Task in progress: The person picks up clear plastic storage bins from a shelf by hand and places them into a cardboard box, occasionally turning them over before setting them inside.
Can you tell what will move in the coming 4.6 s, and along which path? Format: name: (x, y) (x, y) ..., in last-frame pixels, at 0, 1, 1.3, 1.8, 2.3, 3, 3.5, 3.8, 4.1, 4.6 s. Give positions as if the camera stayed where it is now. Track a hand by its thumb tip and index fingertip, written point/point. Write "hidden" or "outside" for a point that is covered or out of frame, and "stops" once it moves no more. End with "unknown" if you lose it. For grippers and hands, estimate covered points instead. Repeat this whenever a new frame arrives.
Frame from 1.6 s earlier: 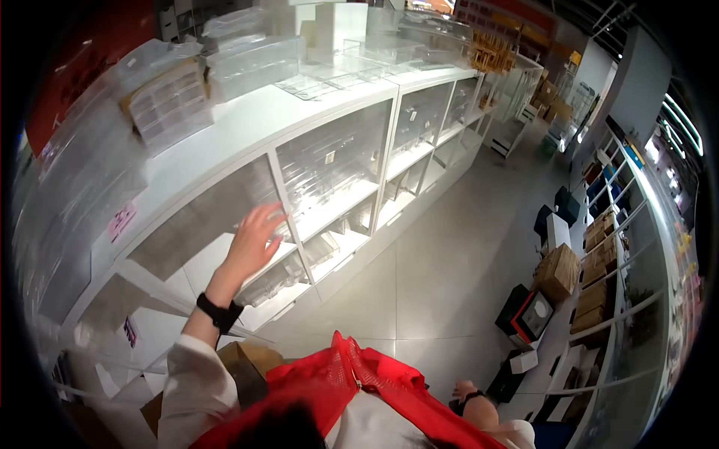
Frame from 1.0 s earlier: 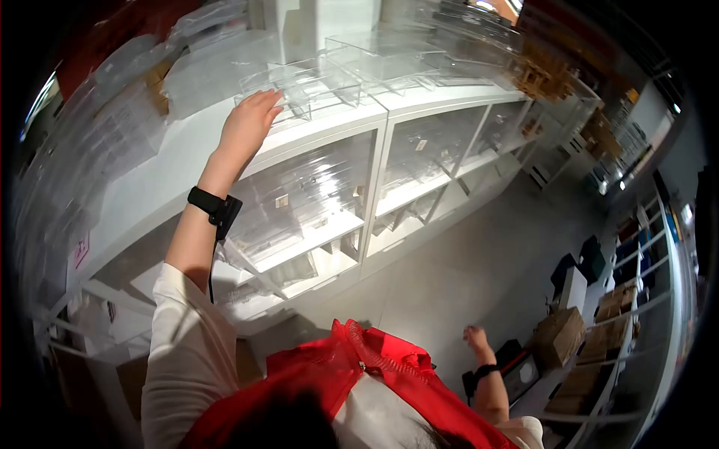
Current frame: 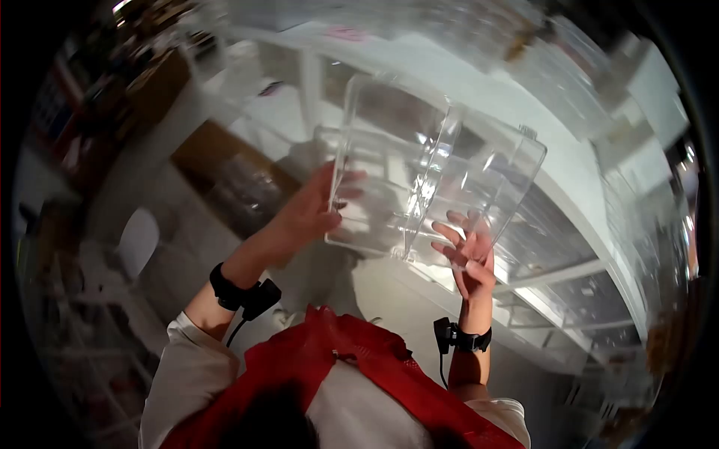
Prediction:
clear divided plastic organizer tray: (433, 171) (195, 175) (218, 188) (228, 191) (229, 200) (233, 205) (232, 202) (235, 209) stops
left hand: (337, 222)/(336, 164) (143, 177)/(141, 163) (179, 165)/(180, 156) (211, 180)/(216, 179) (211, 186)/(219, 182) (219, 177)/(221, 180) (216, 171)/(218, 167) (204, 176)/(211, 172) (178, 181)/(187, 177) (155, 181)/(158, 179)
right hand: (463, 268)/(464, 212) (195, 176)/(198, 166) (220, 181)/(224, 173) (219, 186)/(224, 174) (223, 187)/(229, 176) (230, 193)/(239, 180) (230, 189)/(243, 180) (242, 209)/(254, 206) (233, 249)/(244, 251) (155, 362)/(156, 367)

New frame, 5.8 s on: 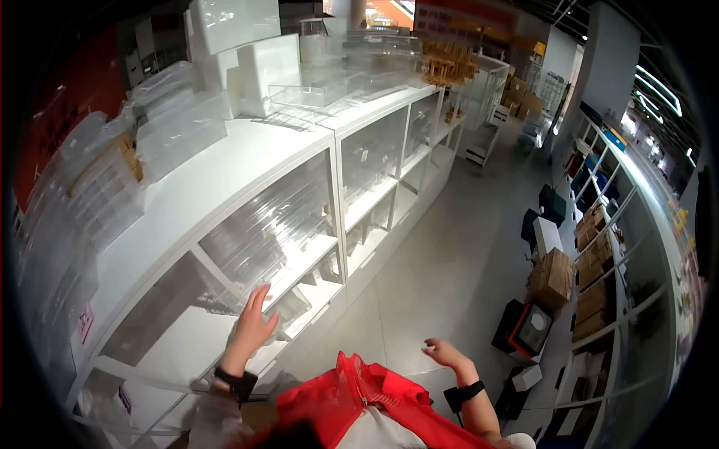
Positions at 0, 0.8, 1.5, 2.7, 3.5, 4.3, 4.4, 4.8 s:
clear plastic compartment bin: (300, 106) (342, 87) (360, 186) outside outside outside stops
left hand: (278, 317)/(269, 289) (322, 107)/(326, 76) (377, 243)/(395, 231) unknown
right hand: (422, 351)/(426, 344) (460, 224)/(459, 222) (391, 153)/(360, 185) outside outside outside outside outside

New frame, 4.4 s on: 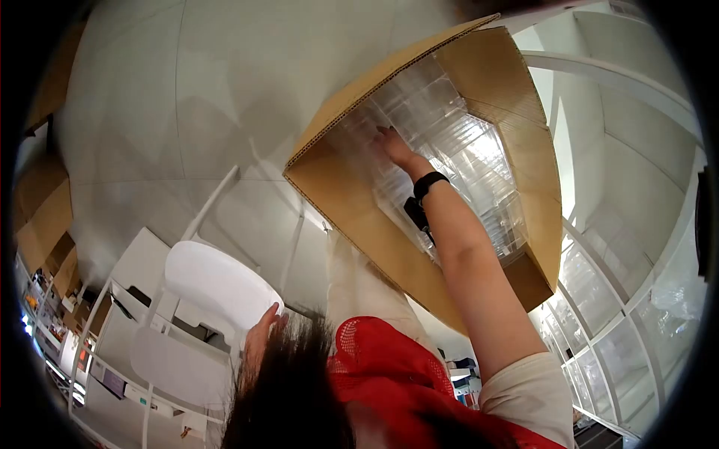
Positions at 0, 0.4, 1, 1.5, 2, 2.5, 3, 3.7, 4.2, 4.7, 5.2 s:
left hand: (277, 325)/(273, 309) (275, 329)/(272, 306) (268, 362)/(261, 339) outside outside outside unknown
right hand: (370, 142)/(377, 124) (366, 126)/(373, 117) (400, 189)/(407, 168) (452, 359)/(458, 352) (400, 393)/(403, 388) (475, 412)/(479, 409) (519, 399)/(524, 395) outside/(617, 437) unknown

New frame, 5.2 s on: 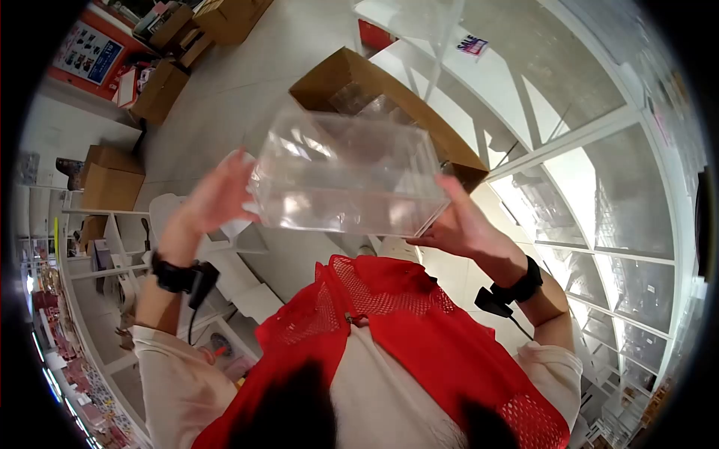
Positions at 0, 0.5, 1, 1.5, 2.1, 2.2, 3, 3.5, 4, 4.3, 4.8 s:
clear rectangular plastic box: (348, 174) (332, 131) (349, 99) (352, 100) (347, 107) (348, 110) (351, 115) (353, 112) (342, 103) stops
left hand: (237, 148)/(271, 157) (289, 105)/(294, 112) (328, 87)/(327, 99) (343, 85)/(348, 94) (338, 91)/(336, 96) (337, 92)/(335, 95) (332, 96)/(332, 102) (343, 94)/(343, 93) (334, 89)/(331, 90) (331, 99)/(329, 105) (334, 99)/(336, 106)
right hand: (440, 174)/(402, 195) (359, 109)/(351, 127) (357, 94)/(361, 104) (357, 93)/(365, 105) (331, 106)/(334, 112) (330, 110)/(332, 116) (347, 115)/(358, 125) (338, 110)/(345, 119) (333, 107)/(341, 112) (340, 107)/(350, 112) (348, 103)/(359, 105)

